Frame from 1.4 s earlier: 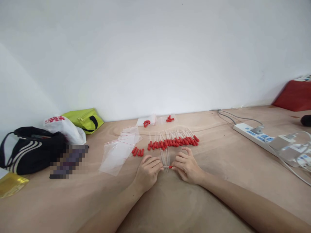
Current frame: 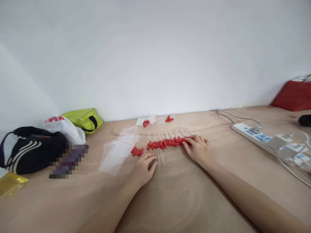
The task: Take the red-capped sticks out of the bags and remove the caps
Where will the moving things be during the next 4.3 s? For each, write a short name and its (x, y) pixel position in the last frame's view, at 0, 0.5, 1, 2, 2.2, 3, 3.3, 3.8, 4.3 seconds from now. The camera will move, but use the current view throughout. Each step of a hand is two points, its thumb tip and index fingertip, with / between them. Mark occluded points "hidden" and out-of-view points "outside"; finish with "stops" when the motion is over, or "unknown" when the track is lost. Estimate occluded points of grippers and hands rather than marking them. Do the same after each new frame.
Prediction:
red rubber cap: (184, 140) (185, 144) (169, 159) (170, 165) (179, 157) (192, 149) (191, 150) hidden hidden
clear glass stick: (178, 135) (178, 138) (161, 161) (162, 166) (154, 158) (157, 158) (157, 160) stops
red rubber cap: hidden hidden hidden hidden hidden hidden hidden (178, 141) (175, 149)
clear glass stick: hidden hidden hidden hidden hidden hidden hidden (173, 136) (165, 148)
left hand: (155, 161)/(158, 159) (155, 160)/(155, 151) (160, 162)/(162, 161) (157, 165)/(157, 168) (150, 161)/(151, 161) (158, 167)/(158, 159) (154, 162)/(158, 159) (155, 158)/(159, 157) (155, 161)/(158, 149)
right hand: (185, 142)/(185, 140) (189, 147)/(185, 144) (173, 160)/(170, 159) (174, 164)/(173, 166) (182, 159)/(178, 157) (191, 148)/(193, 151) (192, 146)/(192, 149) (175, 138)/(176, 140) (178, 150)/(175, 150)

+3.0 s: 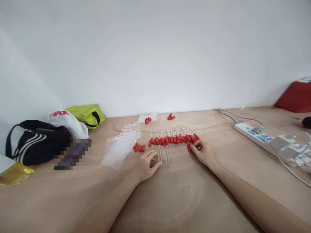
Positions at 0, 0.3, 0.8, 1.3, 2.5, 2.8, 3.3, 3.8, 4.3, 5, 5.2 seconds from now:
red rubber cap: hidden hidden (179, 139) (176, 146) (168, 157) (169, 157) (179, 153) (189, 146) hidden hidden hidden
clear glass stick: hidden hidden (174, 134) (167, 145) (162, 156) (162, 157) (155, 153) (151, 156) hidden hidden hidden
red rubber cap: hidden hidden hidden hidden hidden hidden hidden hidden hidden (182, 138) (177, 152)
clear glass stick: hidden hidden hidden hidden hidden hidden hidden hidden hidden (178, 133) (165, 147)
left hand: (159, 163)/(159, 155) (155, 158)/(159, 156) (156, 154)/(160, 153) (157, 157)/(159, 145) (161, 156)/(165, 157) (161, 156)/(165, 157) (155, 154)/(158, 155) (144, 154)/(147, 147) (157, 157)/(156, 149) (155, 155)/(156, 146) (157, 155)/(156, 143)
right hand: (192, 146)/(194, 148) (193, 143)/(193, 147) (176, 136)/(177, 138) (179, 147)/(176, 147) (171, 156)/(170, 158) (171, 157)/(171, 159) (180, 154)/(178, 155) (189, 145)/(190, 145) (185, 143)/(186, 144) (182, 138)/(182, 140) (181, 153)/(178, 152)

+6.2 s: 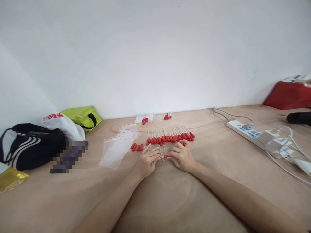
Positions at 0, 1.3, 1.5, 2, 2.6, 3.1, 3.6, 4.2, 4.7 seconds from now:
red rubber cap: (167, 156) (185, 147) hidden hidden hidden hidden hidden hidden hidden
clear glass stick: (160, 157) (152, 158) (150, 158) hidden hidden hidden hidden hidden hidden
red rubber cap: hidden hidden (176, 139) (175, 142) (165, 155) (165, 158) (166, 160) (184, 143) (185, 146)
clear glass stick: hidden hidden (173, 133) (168, 137) (159, 156) (159, 158) (160, 160) (151, 151) (150, 154)
left hand: (159, 158)/(163, 157) (158, 164)/(154, 147) (156, 162)/(154, 147) (152, 158)/(153, 144) (160, 157)/(164, 154) (160, 158)/(164, 158) (161, 158)/(164, 159) (152, 154)/(156, 148) (153, 154)/(156, 155)
right hand: (167, 157)/(168, 157) (175, 146)/(179, 146) (174, 141)/(175, 139) (179, 144)/(177, 143) (167, 159)/(164, 154) (169, 157)/(168, 159) (169, 160)/(169, 161) (182, 143)/(178, 141) (183, 144)/(186, 146)

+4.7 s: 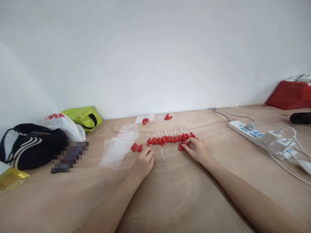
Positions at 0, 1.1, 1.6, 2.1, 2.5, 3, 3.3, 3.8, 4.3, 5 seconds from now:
red rubber cap: hidden (173, 147) (166, 155) (166, 158) (167, 160) (167, 160) (174, 155) (188, 143) (187, 145) hidden
clear glass stick: hidden (162, 144) (159, 157) (160, 159) (160, 161) (161, 161) (154, 156) (149, 151) (148, 156) hidden
left hand: (153, 154)/(156, 155) (154, 157)/(155, 144) (160, 156)/(162, 156) (160, 158)/(160, 161) (160, 159)/(161, 162) (160, 160)/(160, 162) (152, 157)/(153, 159) (148, 152)/(153, 146) (156, 165)/(159, 153) (152, 162)/(154, 154)
right hand: (183, 144)/(186, 146) (178, 148)/(174, 147) (170, 157)/(166, 155) (168, 158)/(168, 159) (169, 161)/(169, 162) (169, 161)/(170, 163) (176, 156)/(174, 157) (188, 141)/(188, 138) (187, 144)/(188, 145) (185, 139)/(186, 140)

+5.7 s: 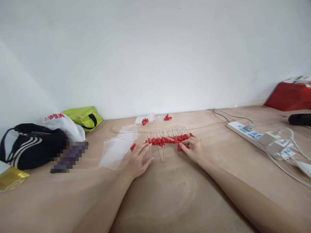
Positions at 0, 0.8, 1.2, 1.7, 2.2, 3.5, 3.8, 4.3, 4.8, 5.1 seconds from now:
red rubber cap: (177, 142) (166, 159) (166, 160) (179, 146) (188, 144) hidden hidden hidden hidden hidden
clear glass stick: (169, 138) (159, 160) (159, 161) (150, 153) (147, 154) hidden hidden hidden hidden hidden
red rubber cap: (146, 142) (146, 142) (146, 142) (146, 142) (146, 142) (146, 141) (144, 144) (157, 158) (159, 161) (159, 162)
clear glass stick: (146, 136) (146, 136) (146, 136) (146, 136) (146, 136) (147, 135) (148, 136) (165, 158) (165, 161) (165, 162)
left hand: (151, 158)/(152, 145) (160, 159)/(163, 159) (160, 160)/(162, 162) (150, 155)/(154, 151) (150, 154)/(155, 150) (146, 141)/(144, 144) (142, 147)/(141, 148) (154, 159)/(155, 158) (158, 161)/(159, 161) (157, 161)/(158, 164)
right hand: (181, 144)/(182, 147) (165, 160)/(165, 158) (167, 161)/(167, 162) (181, 147)/(176, 143) (187, 142)/(189, 143) (183, 141)/(183, 143) (182, 143)/(181, 142) (167, 160)/(164, 156) (167, 159)/(167, 161) (167, 160)/(168, 163)

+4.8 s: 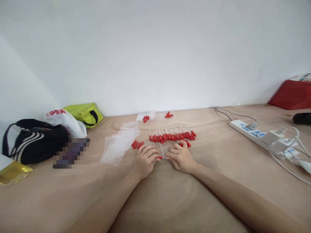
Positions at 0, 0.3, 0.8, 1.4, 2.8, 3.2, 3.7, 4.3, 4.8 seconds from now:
red rubber cap: (160, 158) (160, 159) (153, 156) (133, 145) hidden hidden hidden hidden hidden
clear glass stick: (166, 158) (166, 159) (168, 157) (169, 148) hidden hidden hidden hidden hidden
red rubber cap: (151, 138) (151, 138) (151, 138) (151, 138) (143, 143) (159, 154) (160, 157) (140, 145) (132, 144)
clear glass stick: (150, 131) (150, 131) (150, 131) (150, 131) (148, 134) (165, 153) (165, 157) (168, 147) (169, 150)
left hand: (159, 157)/(160, 158) (158, 158)/(159, 161) (152, 156)/(154, 160) (136, 144)/(134, 139) (142, 140)/(142, 143) (157, 154)/(157, 155) (160, 158)/(160, 158) (140, 148)/(143, 144) (135, 143)/(133, 139)
right hand: (168, 156)/(168, 158) (168, 158)/(169, 161) (173, 156)/(173, 159) (174, 149)/(171, 149) (168, 150)/(169, 140) (166, 156)/(162, 151) (167, 157)/(165, 157) (175, 149)/(171, 147) (174, 149)/(172, 150)

